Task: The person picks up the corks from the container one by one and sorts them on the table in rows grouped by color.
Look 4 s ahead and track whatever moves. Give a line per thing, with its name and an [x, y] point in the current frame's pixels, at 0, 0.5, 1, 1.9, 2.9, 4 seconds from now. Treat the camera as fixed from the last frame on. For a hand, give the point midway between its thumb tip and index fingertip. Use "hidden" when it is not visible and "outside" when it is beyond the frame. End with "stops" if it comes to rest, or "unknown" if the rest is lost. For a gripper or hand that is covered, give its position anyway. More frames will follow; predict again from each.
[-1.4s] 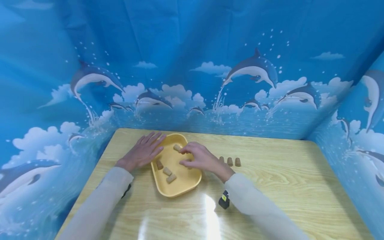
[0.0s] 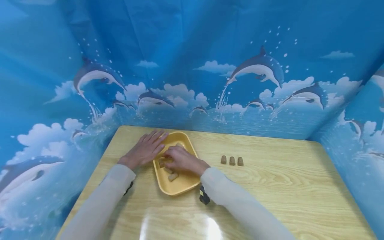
dark brown cork: [161, 163] [161, 163] [162, 164] [165, 166] [198, 156] [242, 153]
right hand: [163, 161] [161, 165] [162, 169] [163, 168] [196, 157] [240, 153]

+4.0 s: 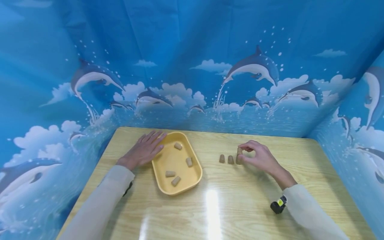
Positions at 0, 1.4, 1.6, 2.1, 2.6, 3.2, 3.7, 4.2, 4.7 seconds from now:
dark brown cork: [239, 151] [246, 160] stops
right hand: [238, 152] [245, 159] [244, 160] [245, 160] [244, 159] [236, 154] [214, 157] [193, 164] [179, 175]

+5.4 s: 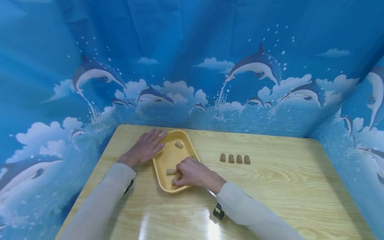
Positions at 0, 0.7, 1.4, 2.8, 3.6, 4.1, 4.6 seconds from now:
light tan cork: [177, 177] [177, 174] [185, 167] [222, 164] [223, 170] stops
right hand: [177, 182] [177, 179] [185, 168] [222, 166] [223, 170] stops

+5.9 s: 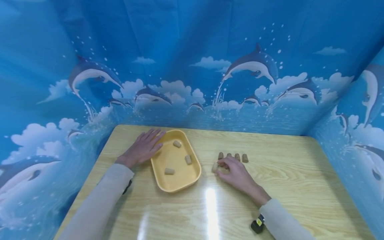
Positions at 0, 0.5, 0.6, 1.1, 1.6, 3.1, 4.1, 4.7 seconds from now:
right hand: [216, 168] [221, 171] [220, 171] [219, 172] [219, 171] [178, 163] [169, 170] [170, 173]

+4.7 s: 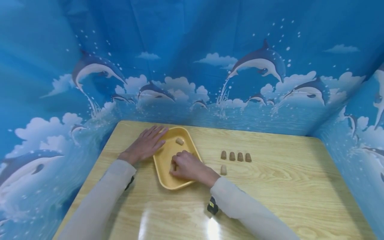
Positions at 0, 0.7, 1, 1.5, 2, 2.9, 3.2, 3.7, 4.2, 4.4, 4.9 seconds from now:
light tan cork: [173, 167] [173, 166] [181, 163] [197, 157] [211, 156] [231, 165] [233, 168] stops
right hand: [172, 170] [172, 168] [180, 164] [196, 158] [210, 157] [230, 166] [233, 168] [232, 170] stops

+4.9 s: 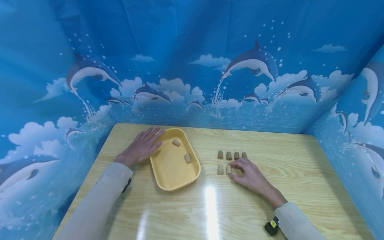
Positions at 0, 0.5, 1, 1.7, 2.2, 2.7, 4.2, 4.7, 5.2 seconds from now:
right hand: [228, 170] [228, 170] [227, 165] [214, 158] [203, 154] [193, 155] [184, 157] [185, 159] [185, 160]

